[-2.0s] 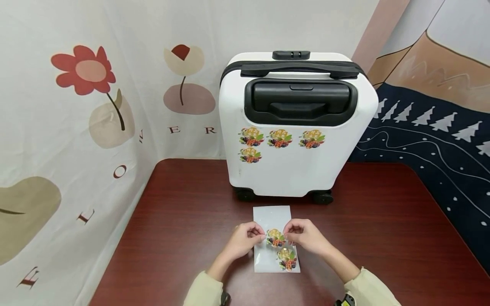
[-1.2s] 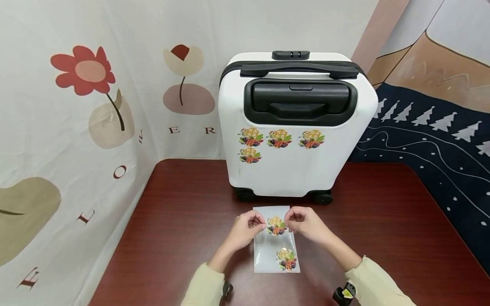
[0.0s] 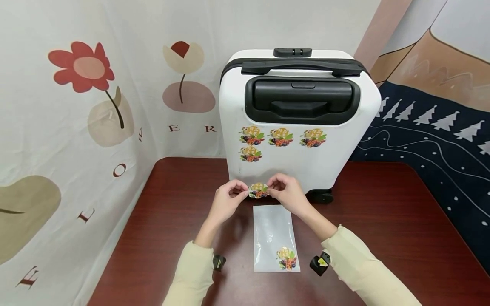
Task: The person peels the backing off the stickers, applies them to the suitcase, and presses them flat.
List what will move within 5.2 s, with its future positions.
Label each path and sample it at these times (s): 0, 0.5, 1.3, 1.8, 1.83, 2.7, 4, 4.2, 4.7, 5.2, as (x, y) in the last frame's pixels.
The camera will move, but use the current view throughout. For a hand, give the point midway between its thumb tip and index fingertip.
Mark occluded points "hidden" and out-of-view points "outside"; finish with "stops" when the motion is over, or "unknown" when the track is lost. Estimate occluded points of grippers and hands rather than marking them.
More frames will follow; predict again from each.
colorful fruit sticker: (258, 190) (252, 179) (251, 172) (250, 171) (250, 171) (256, 169) (277, 158) stops
left hand: (241, 192) (235, 180) (234, 174) (234, 172) (234, 172) (239, 171) (260, 159) stops
right hand: (261, 190) (255, 180) (253, 173) (253, 173) (253, 173) (259, 169) (282, 159) (282, 159) (282, 158) (284, 154)

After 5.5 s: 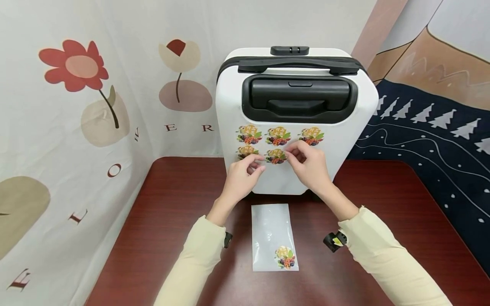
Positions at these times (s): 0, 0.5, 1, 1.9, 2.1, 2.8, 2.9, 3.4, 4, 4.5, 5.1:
left hand: (258, 164) (255, 164) (258, 165) (259, 166) (258, 165) (258, 166) (258, 166) (258, 166) (256, 171) (249, 188) (242, 213)
right hand: (279, 153) (267, 158) (270, 167) (277, 162) (278, 163) (269, 164) (270, 165) (274, 159) (281, 166) (287, 184) (290, 220)

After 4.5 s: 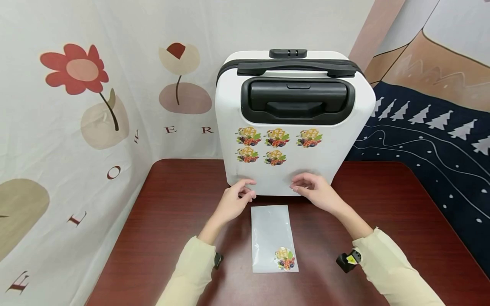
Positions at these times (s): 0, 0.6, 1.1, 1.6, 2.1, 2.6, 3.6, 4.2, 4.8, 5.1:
colorful fruit sticker: (284, 259) (284, 259) (284, 259) (284, 259) (284, 259) (284, 259) (283, 258) (284, 258) (284, 251) (284, 247)
white sticker backing sheet: (273, 239) (273, 239) (273, 239) (273, 239) (273, 239) (271, 238) (272, 237) (273, 234) (272, 227) (272, 222)
left hand: (249, 189) (242, 215) (242, 226) (243, 237) (244, 239) (244, 241) (244, 243) (245, 242) (245, 236) (245, 233)
right hand: (286, 185) (290, 221) (290, 234) (289, 239) (289, 238) (287, 239) (287, 239) (289, 245) (288, 236) (289, 232)

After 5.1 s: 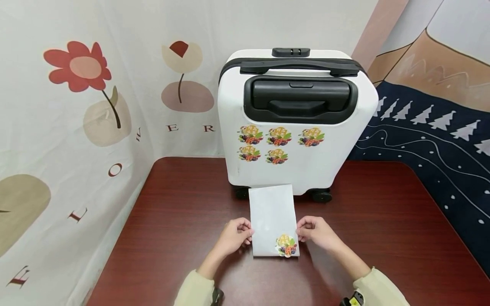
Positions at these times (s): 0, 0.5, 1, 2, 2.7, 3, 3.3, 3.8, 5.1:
white sticker backing sheet: (273, 221) (274, 220) (274, 219) (275, 220) (272, 219) (271, 225) (267, 233) stops
left hand: (246, 232) (247, 232) (249, 231) (251, 232) (247, 233) (245, 237) (242, 239) (249, 235) (267, 239)
right hand: (290, 232) (292, 229) (290, 231) (287, 239) (288, 242) (289, 241) (290, 240) (289, 238) (286, 237)

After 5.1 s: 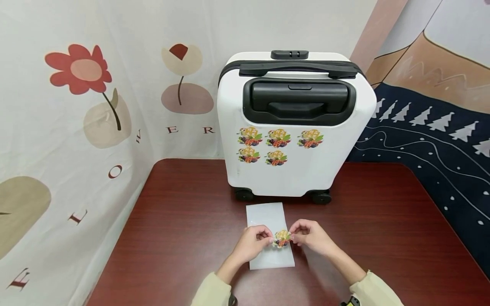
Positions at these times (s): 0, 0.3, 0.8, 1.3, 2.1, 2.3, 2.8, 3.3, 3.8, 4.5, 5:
colorful fruit sticker: (282, 239) (281, 238) (281, 232) (286, 221) (297, 191) (300, 185) (304, 172) (305, 163) stops
left hand: (267, 241) (266, 240) (265, 233) (269, 222) (281, 191) (283, 186) (286, 172) (288, 164) (288, 160) stops
right hand: (286, 238) (285, 237) (286, 235) (289, 224) (301, 193) (302, 188) (307, 174) (309, 165) (309, 163) stops

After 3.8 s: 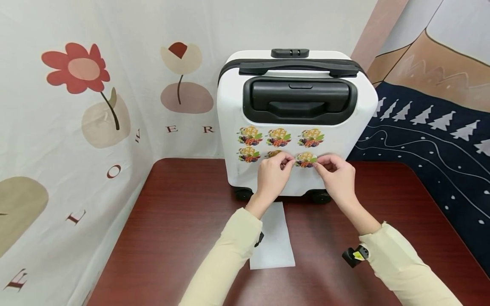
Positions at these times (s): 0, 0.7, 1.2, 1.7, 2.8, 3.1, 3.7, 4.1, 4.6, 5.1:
right hand: (309, 162) (311, 161) (311, 161) (311, 161) (310, 158) (310, 158) (308, 156) (293, 158) (296, 168) (298, 161)

